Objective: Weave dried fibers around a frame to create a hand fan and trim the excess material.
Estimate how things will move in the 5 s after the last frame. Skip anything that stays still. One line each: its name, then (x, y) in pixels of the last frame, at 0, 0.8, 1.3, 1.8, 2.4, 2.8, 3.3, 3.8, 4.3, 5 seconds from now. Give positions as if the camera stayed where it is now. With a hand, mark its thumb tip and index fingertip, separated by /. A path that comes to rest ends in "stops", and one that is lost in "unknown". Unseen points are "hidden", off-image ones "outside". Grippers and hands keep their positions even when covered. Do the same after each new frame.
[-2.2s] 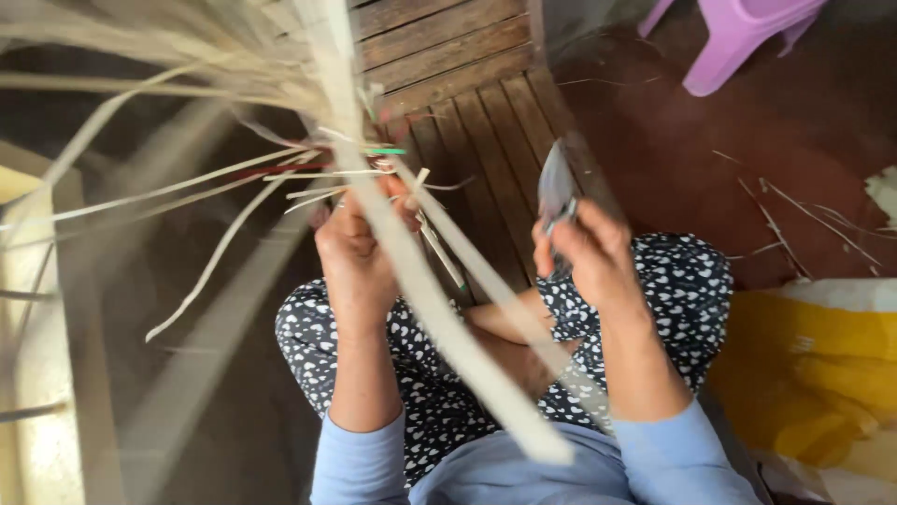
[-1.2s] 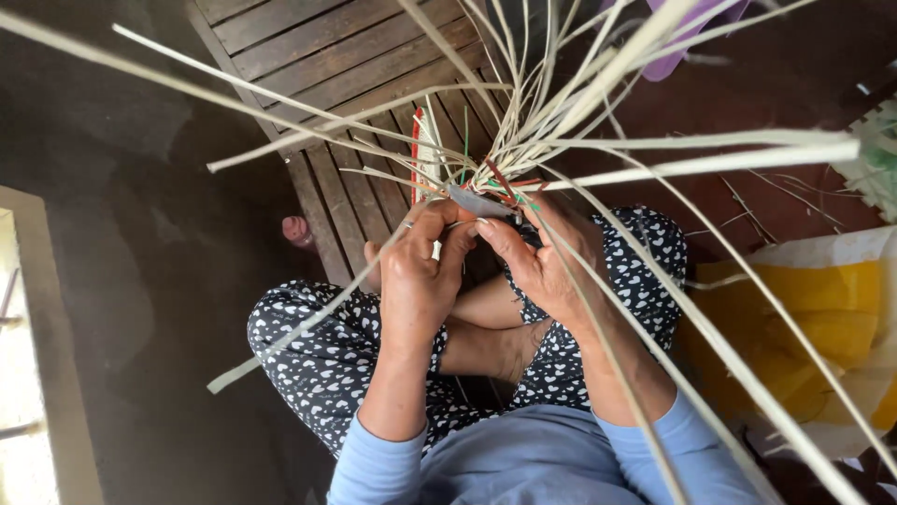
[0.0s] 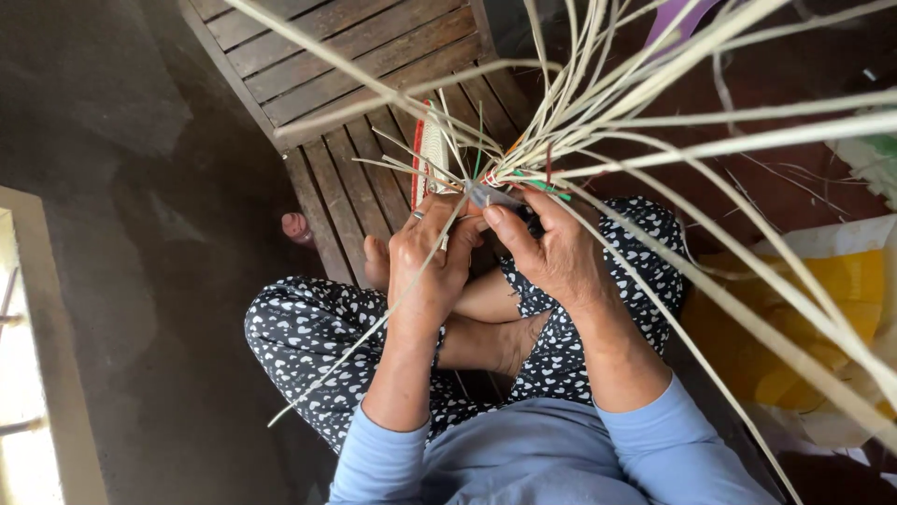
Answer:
round woven fan with long fiber handle: (440, 171) (438, 180) (411, 178) (363, 195) (353, 199) (267, 230) (333, 257) (341, 265) (345, 270) (350, 267)
small knife with black handle: (505, 202) (815, 306) (668, 347) (542, 380) (517, 379) (517, 379) (517, 379) hidden hidden hidden
left hand: (481, 221)/(472, 221) (403, 172)/(395, 167) (304, 154)/(362, 154) (351, 185)/(345, 186) (356, 204)/(353, 205) (261, 274)/(263, 268) (265, 380)/(261, 369) (307, 383)/(307, 370) (310, 381)/(313, 372) (306, 387)/(308, 378)
right hand: (479, 198)/(487, 183) outside/(866, 281) (642, 309)/(645, 295) (540, 394)/(533, 370) (384, 226)/(362, 218) (260, 268)/(239, 260) (347, 324)/(319, 315) (313, 371)/(295, 367) (311, 372)/(287, 381) (309, 376)/(294, 386)

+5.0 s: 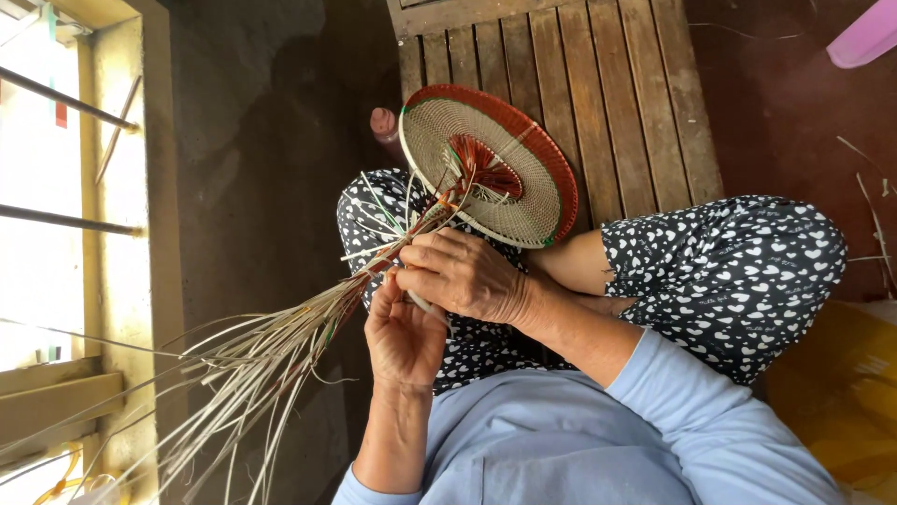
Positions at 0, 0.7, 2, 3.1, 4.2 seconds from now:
round woven fan with long fiber handle: (471, 180) (473, 175) (476, 173) (481, 174) (498, 144)
left hand: (389, 285)/(392, 277) (412, 285)/(403, 272) (414, 293)/(416, 287) stops
right hand: (405, 276)/(390, 281) (409, 275)/(394, 276) (429, 298)/(427, 298) (418, 290)/(421, 291) (422, 173)/(417, 170)

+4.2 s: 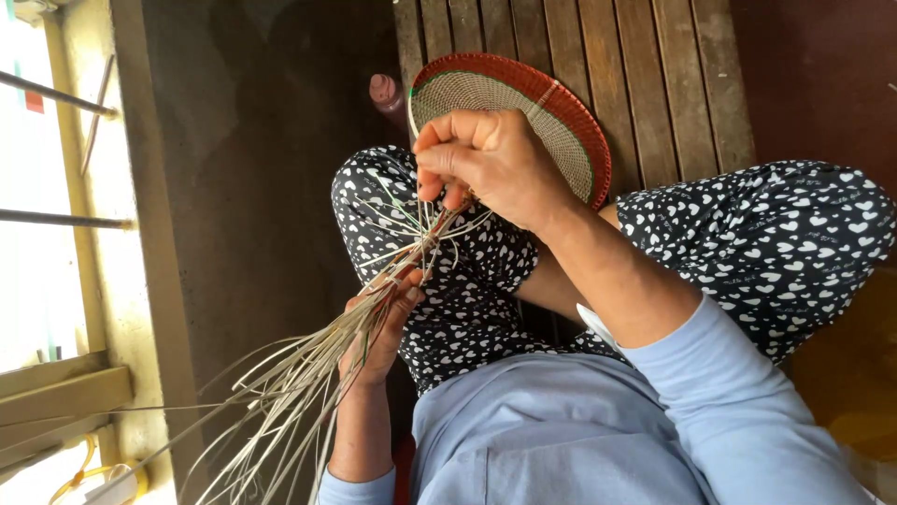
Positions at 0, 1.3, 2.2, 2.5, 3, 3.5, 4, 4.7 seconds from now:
round woven fan with long fiber handle: (502, 119) (501, 158) (504, 158) (505, 158) (506, 154) (516, 157) (483, 157) (541, 129)
small knife with black handle: (596, 325) (596, 325) (596, 325) (615, 330) (619, 310) (521, 247) (630, 230) (696, 203)
left hand: (423, 284)/(421, 272) (416, 270)/(406, 261) (409, 265)/(404, 259) (402, 262)/(394, 258) (420, 262)/(414, 258) (439, 252)/(438, 257) (436, 161)/(414, 133) (540, 51)/outside
right hand: (417, 159)/(411, 155) (408, 265)/(403, 267) (491, 244)/(490, 245) (634, 340)/(645, 349) (622, 327)/(613, 314) (476, 265)/(488, 230) (504, 242)/(539, 167) (612, 185)/(610, 211)

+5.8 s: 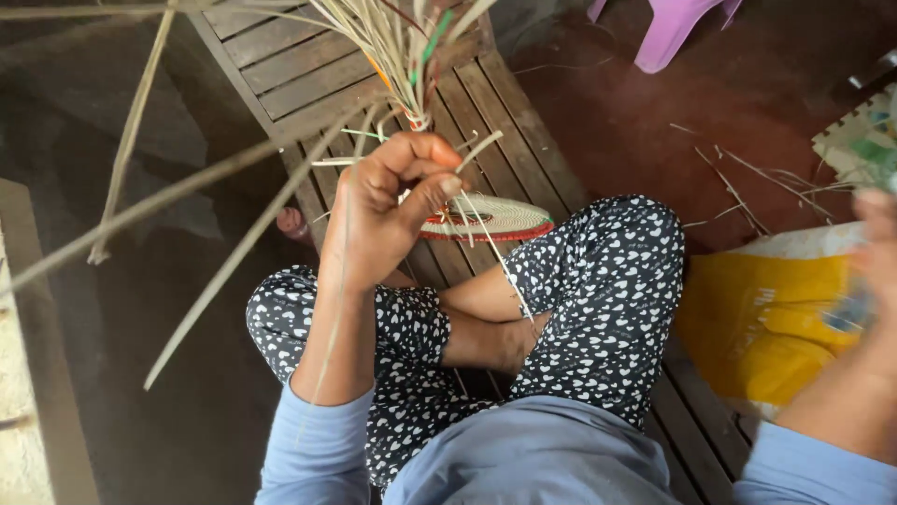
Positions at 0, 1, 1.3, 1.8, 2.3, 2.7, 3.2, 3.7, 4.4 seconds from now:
round woven fan with long fiber handle: (462, 215) (464, 221) (464, 218) (445, 223) (442, 222) (427, 224) (411, 219) (412, 218) (437, 214)
small knife with black handle: (852, 309) (522, 215) (502, 239) (564, 229) (494, 217) (468, 208) (472, 214) (484, 209) (466, 253)
left hand: (458, 182)/(455, 168) (444, 211)/(454, 191) (447, 215)/(454, 195) (421, 211)/(428, 180) (438, 220)/(432, 193) (450, 223)/(438, 199) (452, 223)/(431, 202) (463, 225)/(443, 194) (432, 208)/(397, 185)
right hand: (834, 187)/(837, 190) (522, 227)/(558, 245) (509, 248)/(538, 267) (531, 263)/(548, 261) (496, 239)/(482, 239) (465, 219)/(476, 218) (467, 222)/(479, 220) (466, 213)/(500, 224) (470, 254)/(503, 289)

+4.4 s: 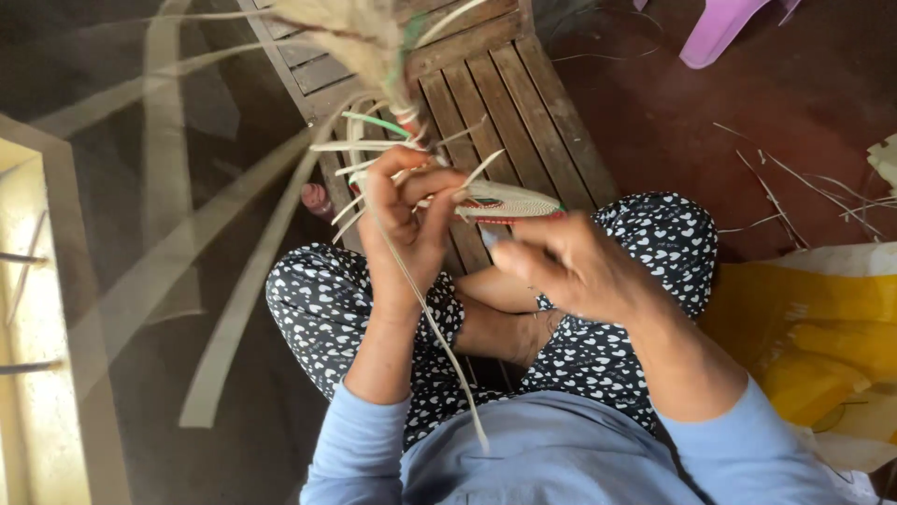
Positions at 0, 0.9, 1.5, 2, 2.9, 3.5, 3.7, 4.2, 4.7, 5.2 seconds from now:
round woven fan with long fiber handle: (469, 199) (392, 187) (465, 187) (455, 260) (450, 270) (458, 261) (430, 279) (439, 212) (452, 199) (404, 182)
small knife with black handle: (498, 241) (553, 366) (574, 374) (580, 392) (580, 392) (580, 392) (580, 392) (580, 392) (561, 354) (759, 229)
left hand: (465, 193)/(431, 167) (297, 145)/(296, 141) (344, 113)/(368, 81) (390, 160)/(436, 136) (423, 166)/(391, 113) (282, 149)/(385, 109) (310, 145)/(390, 130) (301, 82)/(319, 74) (366, 51)/(376, 43) (594, 145)/(575, 119)
right hand: (502, 243)/(533, 282) (554, 385)/(560, 364) (592, 397)/(593, 372) (667, 444)/(632, 367) (415, 220)/(434, 197) (519, 231)/(495, 204) (430, 242)/(384, 218) (566, 337)/(558, 334) (554, 369)/(568, 363) (723, 198)/(725, 185)

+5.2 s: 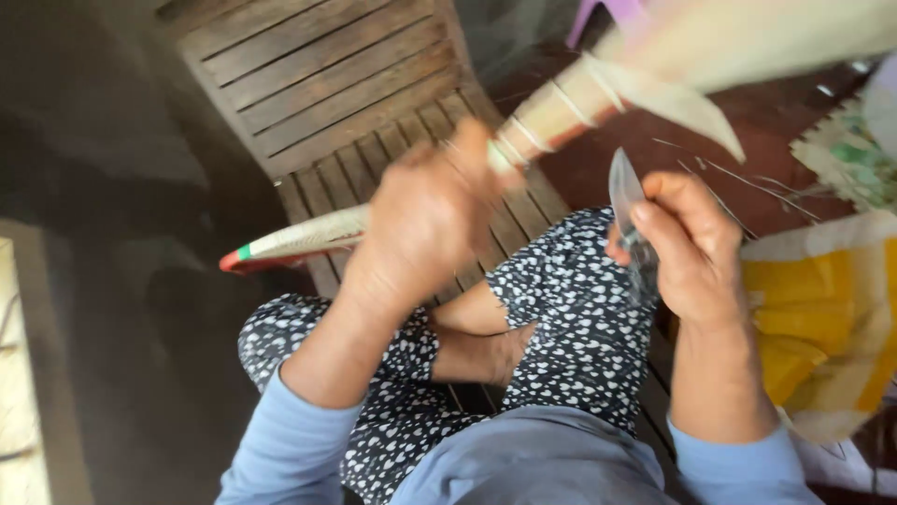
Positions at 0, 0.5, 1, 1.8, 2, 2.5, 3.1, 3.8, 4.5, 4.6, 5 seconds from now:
round woven fan with long fiber handle: (350, 229) (439, 229) (442, 233) (433, 263) (428, 270) (425, 277) (426, 242) (418, 246) (398, 251) stops
small knife with black handle: (634, 231) (611, 267) (601, 272) (586, 260) (582, 260) (573, 278) (566, 292) (550, 281) (538, 273) (538, 273) (544, 285)
left hand: (510, 178)/(491, 158) (543, 308)/(544, 290) (557, 294)/(562, 291) (556, 290)/(546, 288) (559, 292)/(550, 289) (558, 302)/(547, 288) (534, 264)/(521, 266) (522, 258)/(511, 260) (507, 257)/(504, 260) (507, 256)/(503, 260) (508, 257)/(507, 250)
right hand: (635, 208)/(635, 197) (601, 272)/(586, 266) (595, 291)/(589, 277) (579, 307)/(582, 256) (583, 298)/(574, 256) (575, 285)/(557, 261) (552, 261)/(542, 260) (541, 250)/(532, 260) (534, 249)/(523, 251) (536, 249)/(524, 251) (529, 248)/(517, 262)

